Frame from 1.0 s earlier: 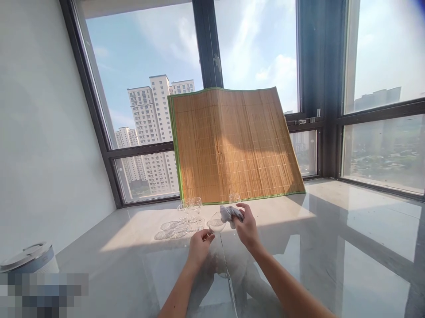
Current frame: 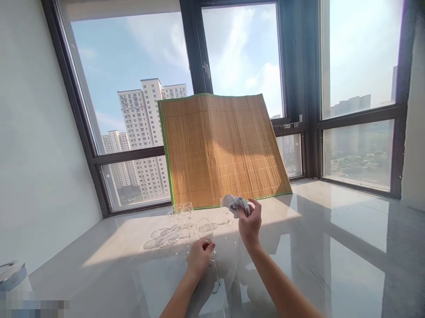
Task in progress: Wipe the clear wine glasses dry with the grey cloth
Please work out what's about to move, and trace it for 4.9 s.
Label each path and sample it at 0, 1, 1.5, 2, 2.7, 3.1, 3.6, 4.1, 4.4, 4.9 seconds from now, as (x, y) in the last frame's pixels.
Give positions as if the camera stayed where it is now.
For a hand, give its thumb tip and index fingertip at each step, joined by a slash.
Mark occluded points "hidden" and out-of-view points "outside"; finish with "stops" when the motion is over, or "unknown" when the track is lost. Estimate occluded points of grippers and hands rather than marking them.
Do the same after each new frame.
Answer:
grey cloth: (236, 205) (237, 204) (217, 223) (214, 227) (215, 222) (221, 218) (214, 232) (218, 226) (221, 227) (218, 231)
clear wine glass: (206, 235) (230, 220) (227, 209) stops
clear wine glass: (186, 223) (186, 223) (186, 223) (185, 222) (205, 231) (205, 225) (203, 235) (203, 232) stops
left hand: (213, 243)/(212, 250) (225, 229)/(227, 228) (175, 233)/(175, 229) (191, 232)/(188, 227) (200, 236)/(205, 234) (196, 230)/(200, 230) (195, 233)/(198, 231) (192, 238)/(199, 236) (197, 239)/(204, 235) (194, 236)/(202, 231)
right hand: (241, 206)/(247, 201) (243, 208)/(247, 201) (222, 224)/(222, 213) (220, 228)/(218, 216) (220, 223)/(220, 212) (226, 221)/(225, 211) (217, 233)/(216, 221) (222, 226)/(219, 215) (222, 226)/(221, 218) (214, 227)/(217, 219)

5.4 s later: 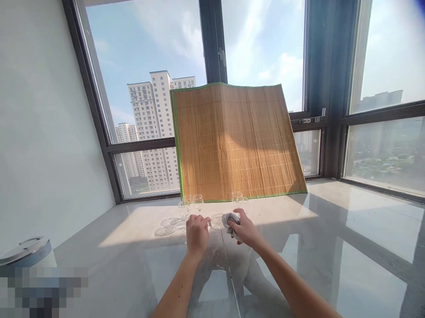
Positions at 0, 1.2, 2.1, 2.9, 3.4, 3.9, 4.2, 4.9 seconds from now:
grey cloth: (231, 222) (230, 224) (227, 223) (228, 218) (218, 226) (228, 221) (219, 227) (218, 230)
clear wine glass: (216, 222) (221, 229) (201, 213) (228, 218) (247, 222) stops
clear wine glass: (184, 216) (184, 216) (184, 216) (184, 216) (184, 216) (184, 216) (184, 216) (195, 217)
left hand: (204, 224)/(211, 222) (215, 234)/(221, 231) (210, 214)/(213, 218) unknown
right hand: (228, 221)/(232, 212) (228, 224)/(228, 213) (226, 223)/(229, 210) (229, 220)/(231, 208) (220, 231)/(219, 211) (227, 227)/(230, 208) (222, 232)/(220, 214) (224, 237)/(219, 216)

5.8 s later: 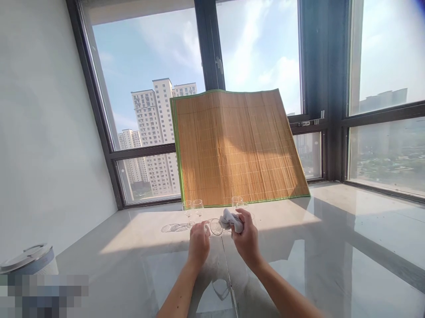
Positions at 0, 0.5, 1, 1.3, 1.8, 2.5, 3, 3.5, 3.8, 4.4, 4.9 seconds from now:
grey cloth: (230, 221) (224, 238) (223, 234) (224, 229) (228, 221) (217, 252) (214, 253) (210, 251) (214, 244) (223, 234) (224, 231)
clear wine glass: (214, 228) (213, 236) (216, 234) (218, 235) (210, 225) (208, 225) (212, 222) (212, 222) (212, 222) (200, 219) (199, 221)
clear wine glass: (197, 209) (197, 209) (197, 209) (197, 209) (197, 209) (197, 209) (197, 209) (197, 208) (198, 211) (224, 208) (224, 208)
left hand: (204, 231)/(210, 223) (202, 237)/(208, 237) (206, 235)/(212, 233) (208, 231)/(213, 235) (214, 233)/(215, 229) (206, 242)/(207, 243) (198, 233)/(203, 228) (203, 230)/(207, 222) (201, 232)/(206, 225) (205, 242)/(212, 238) (206, 241)/(212, 238)
right hand: (234, 225)/(235, 213) (226, 243)/(221, 224) (222, 237)/(222, 226) (221, 230)/(224, 220) (229, 223)/(232, 213) (224, 256)/(213, 241) (220, 259)/(211, 243) (217, 258)/(208, 247) (221, 251)/(215, 238) (225, 239)/(222, 229) (226, 238)/(223, 230)

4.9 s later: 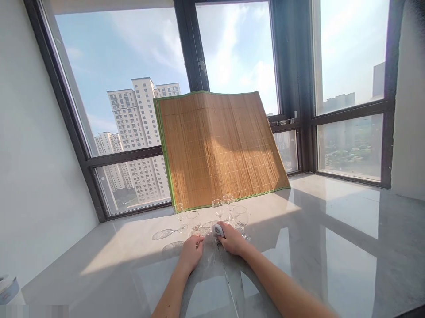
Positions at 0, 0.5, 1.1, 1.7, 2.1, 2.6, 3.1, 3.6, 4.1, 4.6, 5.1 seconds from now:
grey cloth: (218, 231) (219, 229) (215, 228) (221, 238) (216, 241) (216, 238) (214, 240) (212, 237) (217, 225) (222, 225) (220, 230)
clear wine glass: (193, 223) (194, 223) (194, 223) (193, 223) (193, 224) (193, 223) (194, 223) (201, 222) (210, 231) stops
left hand: (201, 243)/(207, 239) (202, 242)/(207, 239) (201, 242)/(207, 240) (198, 236)/(199, 242) (196, 238)/(198, 242) (197, 237)/(196, 232) (200, 239)/(198, 234) (199, 233)/(203, 236) (204, 241)/(206, 242) (199, 236)/(203, 234) (195, 235)/(202, 232)
right hand: (221, 237)/(217, 230) (222, 235)/(218, 226) (217, 231)/(215, 226) (219, 235)/(218, 222) (219, 241)/(217, 223) (219, 246)/(216, 221) (218, 249)/(212, 227) (221, 245)/(214, 222) (225, 231)/(219, 212) (225, 231)/(223, 216) (221, 234)/(221, 216)

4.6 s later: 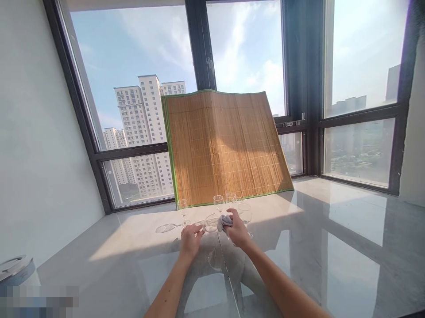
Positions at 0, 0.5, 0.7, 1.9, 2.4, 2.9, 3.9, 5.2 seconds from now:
grey cloth: (224, 222) (223, 226) (223, 227) (218, 228) (217, 229) (218, 227) (222, 217) (222, 218)
right hand: (227, 228)/(226, 213) (223, 230)/(223, 213) (226, 224)/(225, 212) (227, 222)/(224, 212) (226, 233)/(218, 216) (221, 227)/(222, 216) (231, 218)/(226, 209) (232, 222)/(230, 207)

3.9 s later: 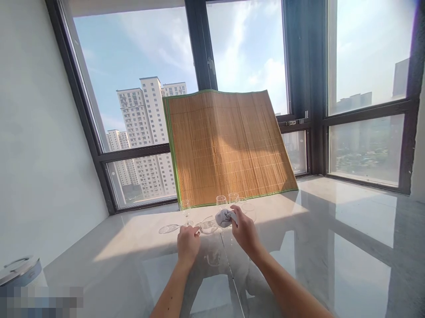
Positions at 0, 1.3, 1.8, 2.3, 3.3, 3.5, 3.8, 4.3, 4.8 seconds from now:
grey cloth: (225, 217) (225, 218) (218, 226) (213, 241) (213, 232) (212, 233) (213, 228) (218, 224) (218, 223)
clear wine glass: (207, 226) hidden (229, 212) (229, 212) (229, 212) (229, 212) (229, 212) hidden hidden
clear wine glass: (185, 210) (185, 210) (185, 210) (185, 210) (191, 224) (205, 225) (205, 226) (206, 229) (200, 226)
right hand: (234, 218)/(229, 210) (235, 222)/(234, 207) (228, 228)/(220, 210) (213, 254)/(208, 229) (221, 241)/(215, 223) (220, 238)/(216, 221) (216, 234)/(216, 220) (225, 230)/(219, 216) (221, 224)/(224, 213)

